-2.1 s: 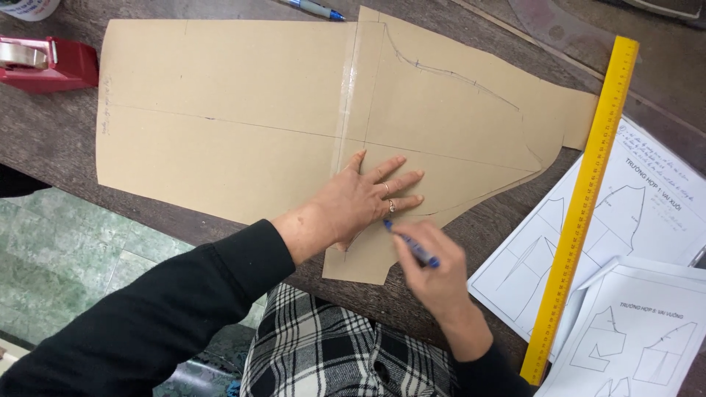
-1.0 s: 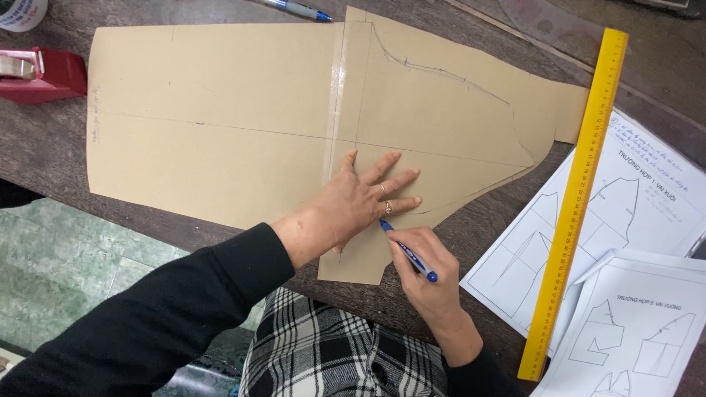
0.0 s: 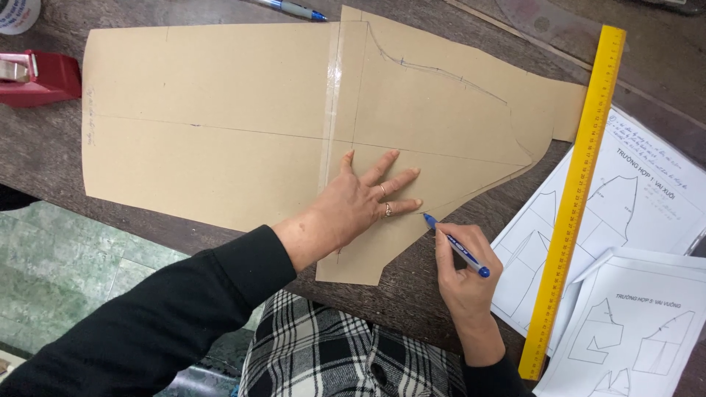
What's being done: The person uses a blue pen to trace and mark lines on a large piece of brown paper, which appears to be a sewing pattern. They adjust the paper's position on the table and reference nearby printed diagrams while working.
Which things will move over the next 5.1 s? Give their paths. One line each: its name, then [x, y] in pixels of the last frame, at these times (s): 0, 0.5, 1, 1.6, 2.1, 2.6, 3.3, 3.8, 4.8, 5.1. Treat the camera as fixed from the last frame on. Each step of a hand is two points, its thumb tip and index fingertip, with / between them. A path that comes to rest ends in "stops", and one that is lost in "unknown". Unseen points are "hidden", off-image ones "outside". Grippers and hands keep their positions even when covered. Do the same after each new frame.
blue and white ballpoint pen: [457, 245] [444, 244] [464, 246] [423, 248] [460, 253] [537, 248] [632, 248] [647, 304] [428, 254] [426, 252]
small brown paper sleeve-cap template: [419, 152] [419, 152] [419, 152] [419, 152] [413, 150] [404, 75] [607, 126] [642, 172] [653, 171] [640, 165]
left hand: [340, 224]/[411, 208] [338, 223]/[412, 206] [323, 249]/[413, 204] [328, 235]/[412, 206] [357, 204]/[337, 135] [304, 143]/[298, 142] [424, 200]/[425, 178] [293, 154]/[304, 138] [376, 185]/[384, 176] [374, 182]/[392, 177]
right hand: [441, 229]/[436, 223] [428, 231]/[421, 226] [449, 230]/[442, 227] [404, 238]/[400, 232] [441, 248]/[441, 224] [524, 237]/[512, 223] [593, 219]/[641, 217] [667, 286]/[682, 275] [428, 241]/[434, 234] [427, 240]/[430, 233]

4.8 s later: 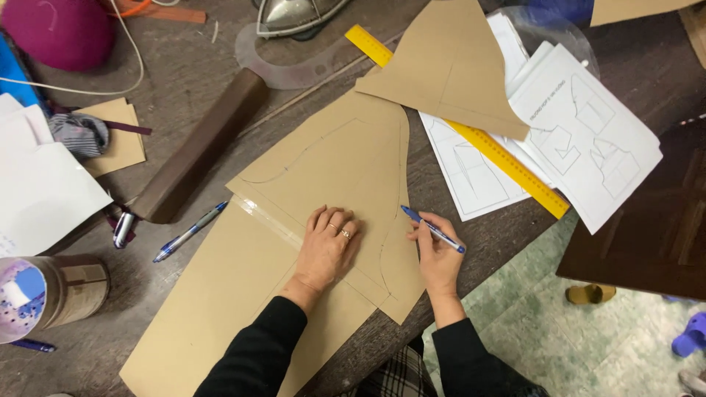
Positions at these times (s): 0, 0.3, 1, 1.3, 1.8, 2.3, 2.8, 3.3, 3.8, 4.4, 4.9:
blue and white ballpoint pen: [434, 229] [432, 229] [434, 231] [435, 233] [434, 234] [431, 241] [421, 270] stops
small brown paper sleeve-cap template: [455, 72] [448, 74] [445, 77] [447, 77] [447, 77] [448, 80] [445, 83] stops
right hand: [424, 224]/[421, 216] [423, 223]/[419, 218] [424, 225]/[419, 222] [425, 226]/[419, 224] [424, 229]/[419, 224] [420, 236]/[414, 231] [407, 265]/[401, 262] [407, 266]/[402, 262] [406, 270]/[401, 267] stops

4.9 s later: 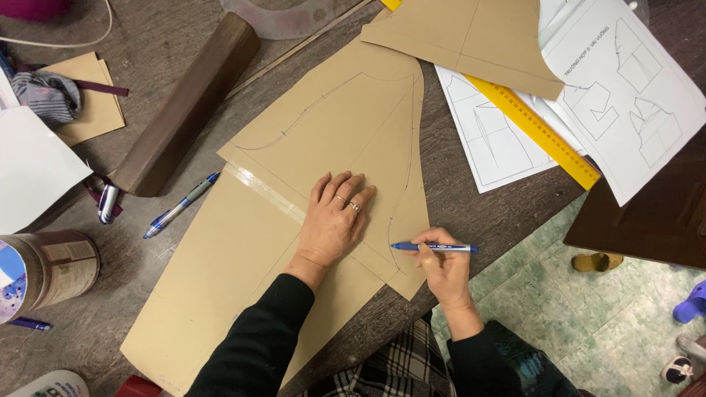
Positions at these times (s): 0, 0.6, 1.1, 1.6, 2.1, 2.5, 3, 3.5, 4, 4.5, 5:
blue and white ballpoint pen: [434, 247] [435, 245] [435, 245] [436, 245] [437, 246] [438, 247] [437, 248] [450, 231] [440, 228] [480, 156] [466, 149]
small brown paper sleeve-cap template: [472, 34] [473, 36] [473, 37] [474, 38] [474, 39] [474, 41] [474, 38] [472, 21] [480, 8] stops
left hand: [364, 207]/[373, 190] [365, 208]/[374, 191] [364, 208]/[373, 190] [365, 207]/[374, 190] [365, 207]/[374, 190] [365, 207]/[374, 190] [365, 206]/[373, 189] [364, 208]/[373, 191] [338, 248]/[341, 218] [299, 298]/[285, 276] [297, 294]/[287, 272]
right hand: [421, 247]/[413, 246] [422, 242]/[415, 238] [421, 243]/[414, 241] [423, 244]/[416, 242] [423, 247]/[417, 249] [422, 247]/[416, 250] [423, 248]/[419, 255] [442, 227]/[430, 213] [430, 229]/[419, 216] [467, 162]/[452, 152] [454, 152]/[440, 146]

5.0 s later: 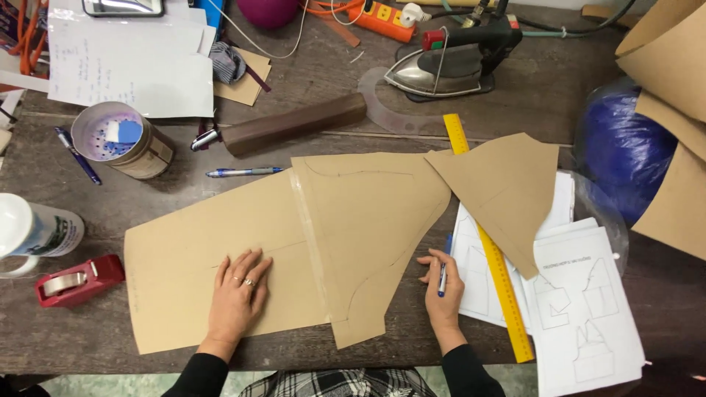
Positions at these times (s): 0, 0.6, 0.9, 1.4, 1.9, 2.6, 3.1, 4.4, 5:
blue and white ballpoint pen: [445, 266] [441, 268] [441, 269] [442, 266] [441, 267] [442, 267] [349, 234] [292, 131] [287, 131]
left hand: [264, 281]/[270, 259] [265, 282]/[269, 261] [265, 283]/[269, 260] [268, 283]/[274, 258] [269, 282]/[275, 259] [247, 270]/[239, 237] [296, 263]/[304, 245] [283, 138]/[280, 129] [275, 140]/[273, 124]
right hand: [435, 262]/[429, 252] [431, 263]/[427, 255] [429, 263]/[427, 256] [430, 261]/[428, 254] [427, 261]/[427, 254] [429, 261]/[428, 254] [343, 250]/[336, 216] [431, 283]/[429, 274] [428, 281]/[424, 273]

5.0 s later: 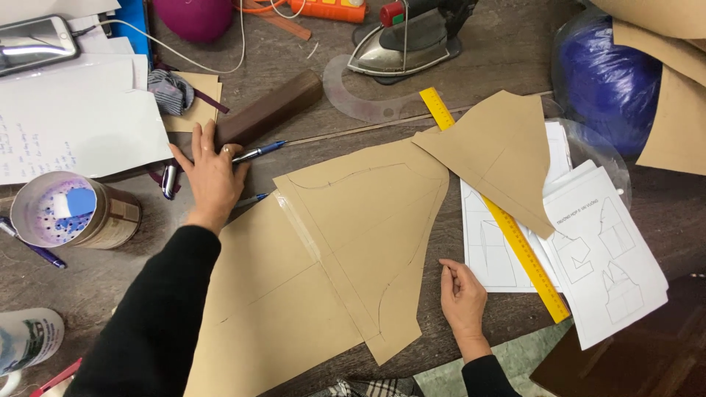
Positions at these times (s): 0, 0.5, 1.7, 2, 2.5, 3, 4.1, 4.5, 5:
small brown paper sleeve-cap template: [495, 149] [496, 153] [573, 65] [561, 104] [507, 108] stops
stapled printed pattern diagrams: [602, 254] [602, 254] [602, 254] [602, 254] [602, 254] [602, 254] [602, 254] [626, 267] [616, 274]
left hand: [245, 166]/[238, 150] [278, 278]/[274, 252] [278, 281]/[273, 255] [282, 279]/[276, 255] [284, 280]/[280, 255] [261, 355]/[245, 330] [455, 286]/[435, 262] [460, 267]/[443, 259] [502, 284]/[492, 266]
right hand: [447, 270]/[440, 263] [522, 242]/[532, 233] [594, 137]/[600, 134] [589, 155]/[602, 144] [386, 202]/[389, 181] [407, 239]/[405, 221] [577, 281]/[590, 259] [623, 260]/[649, 244] [617, 264]/[617, 261]

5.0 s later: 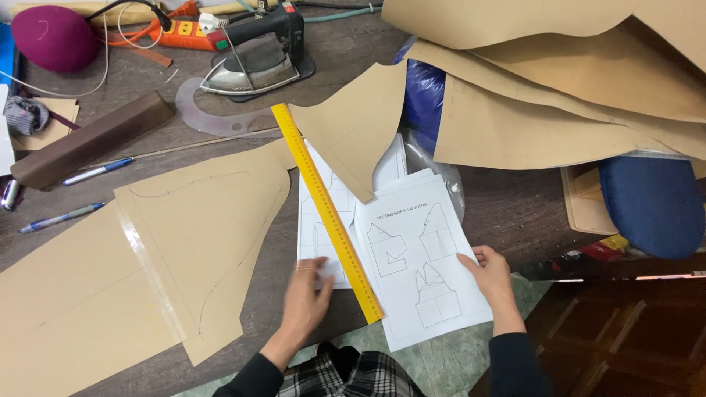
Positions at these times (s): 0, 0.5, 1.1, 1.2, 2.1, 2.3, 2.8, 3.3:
stapled printed pattern diagrams: [421, 261] [454, 267] [357, 230] [359, 218] [353, 219] [353, 218] [353, 222] [361, 216]
left hand: [332, 277]/[327, 261] [332, 268]/[329, 251] [290, 248]/[294, 245] [287, 253]/[290, 251] [302, 262]/[292, 251] [304, 265]/[293, 252] [307, 266]/[296, 249] [321, 263]/[308, 245]
right hand: [460, 257]/[467, 256] [500, 276]/[495, 267] [403, 232]/[401, 224] [404, 224]/[403, 217] [423, 227]/[420, 219] [475, 225]/[473, 216] [442, 230]/[455, 198] [552, 277]/[547, 303]

